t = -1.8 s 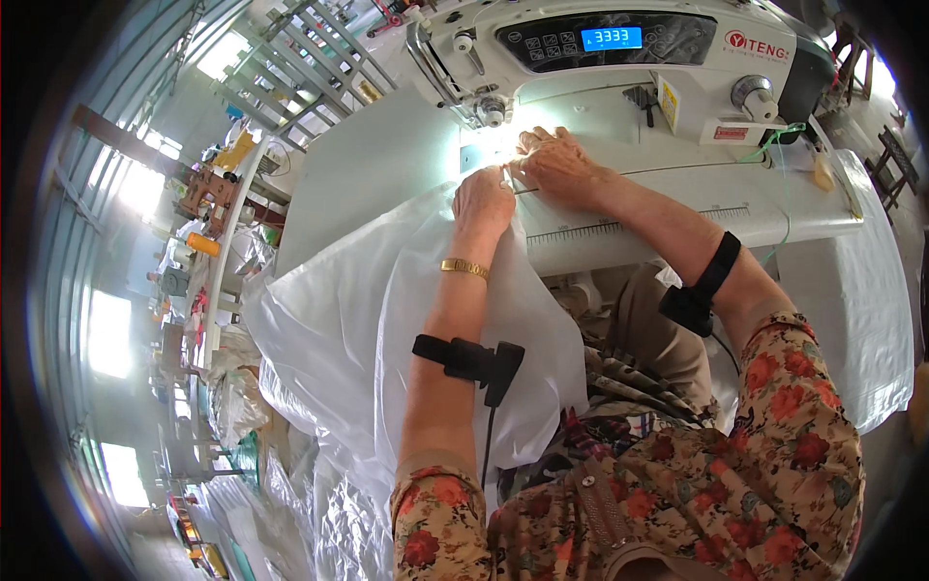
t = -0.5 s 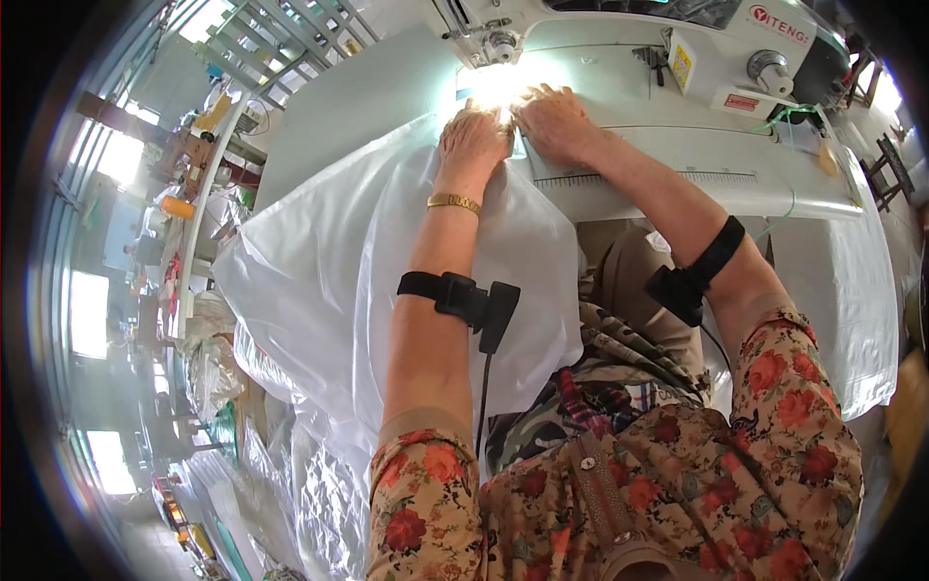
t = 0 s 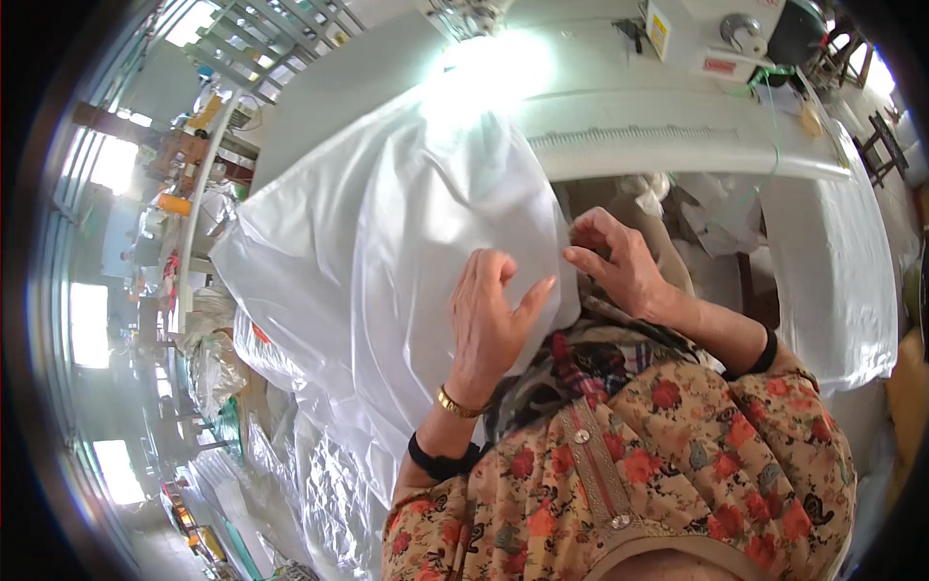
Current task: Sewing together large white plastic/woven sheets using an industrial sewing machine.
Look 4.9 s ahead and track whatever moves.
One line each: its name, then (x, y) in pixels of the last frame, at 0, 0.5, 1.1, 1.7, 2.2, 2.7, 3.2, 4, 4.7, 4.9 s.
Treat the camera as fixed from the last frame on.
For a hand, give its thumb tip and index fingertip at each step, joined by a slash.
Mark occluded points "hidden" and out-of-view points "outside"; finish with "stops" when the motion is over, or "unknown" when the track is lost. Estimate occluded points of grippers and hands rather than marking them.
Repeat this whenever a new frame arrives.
large white woven plastic sheet: (392, 247) (409, 255) (403, 277) (409, 264) (409, 263) (400, 266) (402, 271) (400, 262) (395, 263) (390, 264)
left hand: (548, 282)/(512, 273) (540, 325)/(525, 318) (493, 341)/(487, 343) (512, 321)/(501, 325) (511, 324)/(496, 328) (485, 321)/(475, 321) (514, 328)/(502, 334) (502, 308)/(497, 320) (518, 313)/(522, 308) (511, 309)/(519, 311)
right hand: (569, 251)/(579, 242) (602, 245)/(597, 247) (567, 318)/(559, 317) (545, 309)/(543, 286) (531, 359)/(526, 336) (532, 322)/(539, 323) (522, 386)/(527, 369) (533, 383)/(526, 362) (542, 350)/(544, 334) (537, 354)/(533, 344)

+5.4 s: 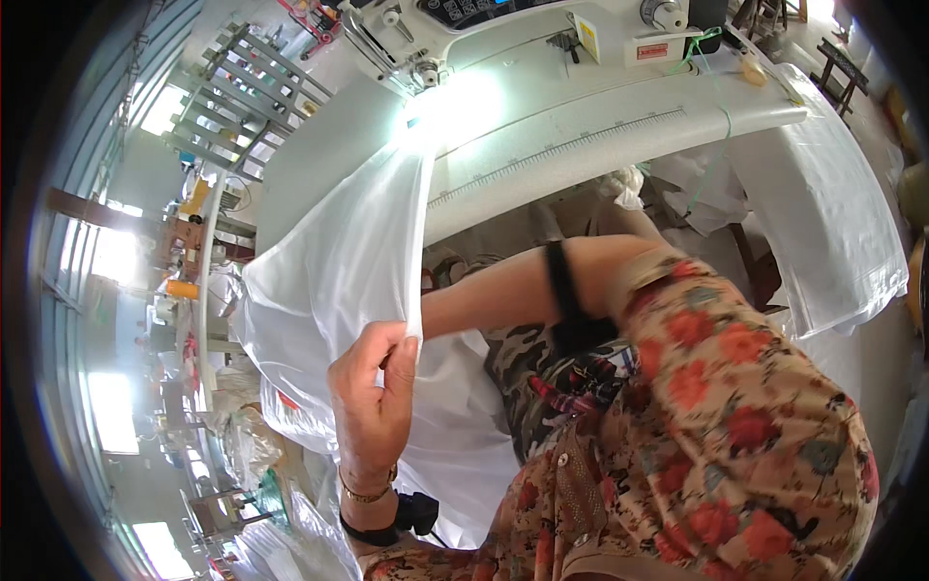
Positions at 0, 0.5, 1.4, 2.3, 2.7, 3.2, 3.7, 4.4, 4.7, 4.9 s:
large white woven plastic sheet: (348, 290) (361, 305) (384, 323) (400, 321) (399, 322) (393, 314) (389, 312) (376, 300) (372, 310) (378, 305)
left hand: (409, 340)/(408, 339) (469, 368)/(470, 368) (525, 341)/(524, 337) (551, 329)/(546, 328) (562, 330)/(558, 329) (541, 314)/(533, 313) (556, 309)/(549, 307) (523, 276)/(519, 274) (520, 283)/(513, 285) (530, 297)/(511, 286)
right hand: (408, 273)/(399, 258) (459, 309)/(443, 303) (450, 121)/(467, 110) (467, 109)/(467, 106) (472, 120)/(481, 124) (471, 112)/(470, 105) (471, 143)/(477, 138) (452, 131)/(457, 129) (496, 193)/(502, 173) (536, 283)/(527, 261)

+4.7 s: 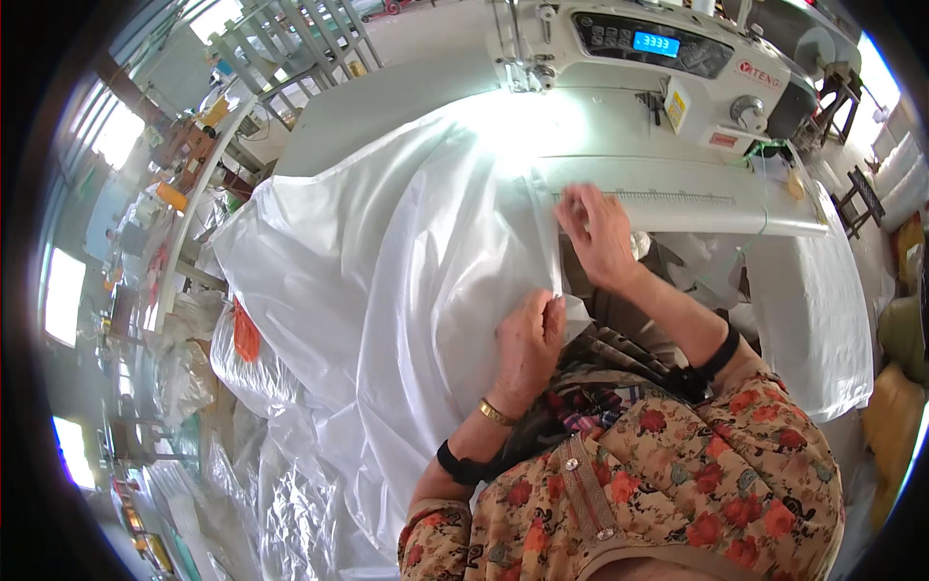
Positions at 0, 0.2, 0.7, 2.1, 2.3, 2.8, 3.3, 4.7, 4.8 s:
large white woven plastic sheet: (399, 283) (405, 281) (410, 289) (427, 305) (427, 308) (434, 300) (420, 258) (399, 296) (403, 292)
left hand: (559, 304)/(552, 304) (561, 321)/(546, 305) (471, 400)/(456, 380) (516, 359)/(511, 368) (513, 353)/(510, 365) (532, 345)/(524, 348) (527, 360)/(522, 366) (542, 371)/(535, 372) (557, 359)/(549, 363)
right hand: (559, 215)/(569, 198) (573, 309)/(562, 287) (561, 323)/(561, 286) (516, 400)/(530, 391) (531, 396)/(547, 383) (578, 350)/(578, 341) (547, 392)/(549, 378) (534, 192)/(538, 194) (523, 144)/(535, 143)

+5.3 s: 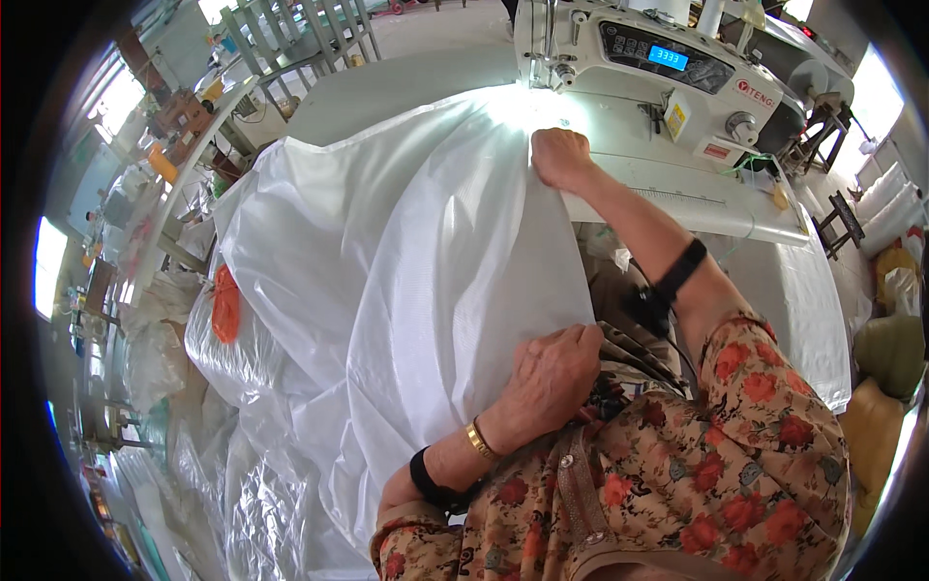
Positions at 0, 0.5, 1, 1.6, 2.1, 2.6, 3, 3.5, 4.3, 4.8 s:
large white woven plastic sheet: (406, 276) (413, 245) (409, 246) (405, 250) (416, 227) (404, 227) (400, 227) (402, 228) (408, 234) (395, 227)
left hand: (590, 351)/(583, 353) (577, 346)/(575, 343) (565, 272)/(561, 275) (579, 263)/(574, 262) (562, 249)/(560, 236) (539, 212)/(534, 211) (550, 213)/(546, 210) (550, 214)/(545, 209) (552, 248)/(547, 240) (527, 228)/(522, 225)
right hand: (550, 166)/(546, 161) (552, 206)/(548, 200) (532, 172)/(526, 165) (562, 203)/(556, 195) (547, 192)/(545, 189) (534, 165)/(529, 164) (540, 162)/(539, 163) (531, 160)/(531, 162) (540, 187)/(539, 183) (519, 178)/(516, 177)

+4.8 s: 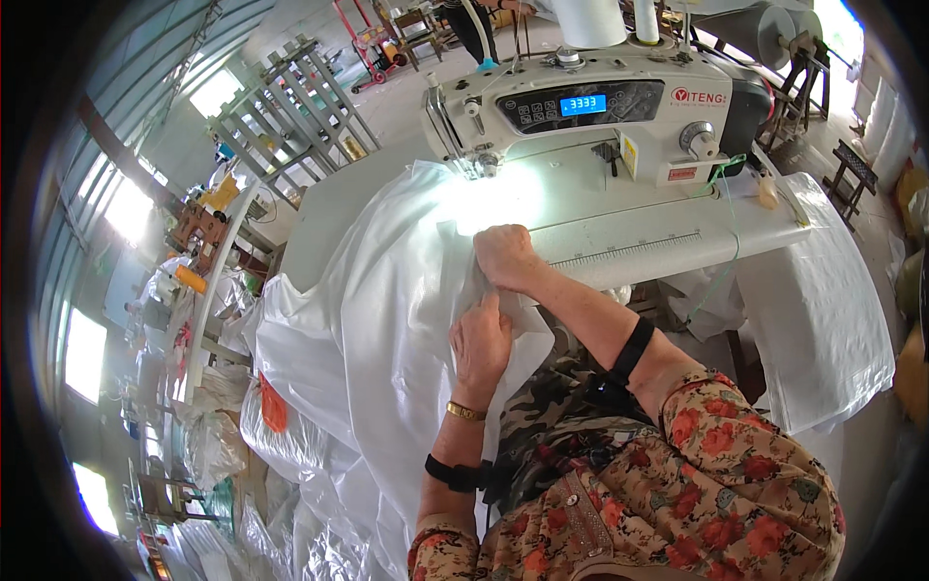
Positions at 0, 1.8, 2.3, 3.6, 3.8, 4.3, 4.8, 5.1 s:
large white woven plastic sheet: (385, 334) (369, 388) (398, 356) (405, 364) (383, 373) (383, 382) (395, 391) (393, 396)
left hand: (498, 313)/(494, 311) (233, 426)/(215, 428) (345, 348)/(340, 346) (483, 357)/(468, 344) (473, 350)/(464, 345) (483, 320)/(492, 325) (515, 325)/(514, 330) (516, 333)/(514, 342)
right hand: (490, 259)/(488, 258) (509, 359)/(510, 360) (608, 382)/(612, 386) (531, 370)/(525, 344) (582, 326)/(585, 303) (577, 340)/(587, 344) (547, 367)/(570, 362) (539, 385)/(550, 379)

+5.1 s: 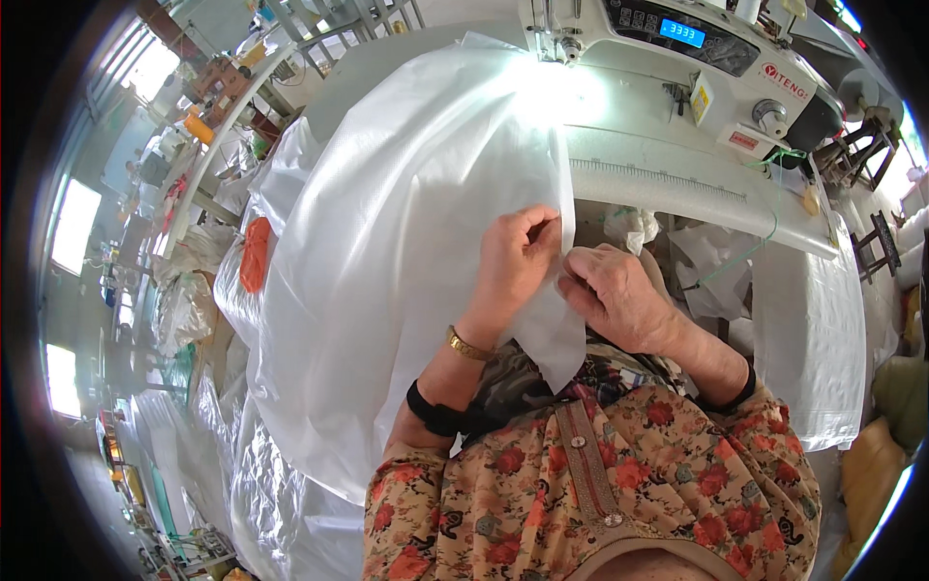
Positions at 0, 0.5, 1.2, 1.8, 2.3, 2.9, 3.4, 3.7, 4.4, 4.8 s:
large white woven plastic sheet: (399, 254) (401, 245) (409, 223) (417, 234) (409, 240) (408, 213) (409, 214) (400, 217) (402, 219) (409, 218)
left hand: (557, 223)/(550, 232) (521, 223)/(515, 231) (523, 268)/(526, 266) (557, 258)/(551, 263) (558, 272)/(553, 276) (540, 235)/(539, 233) (565, 204)/(558, 201) (563, 204)/(560, 190) (559, 179)/(546, 164) (504, 285)/(499, 280)
right hand: (568, 283)/(583, 280) (559, 244)/(560, 240) (519, 304)/(506, 303) (558, 107)/(562, 107) (559, 161)/(559, 162) (547, 143)/(546, 142) (558, 133)/(560, 133) (557, 144)/(558, 148) (563, 121)/(573, 113) (565, 228)/(571, 225)

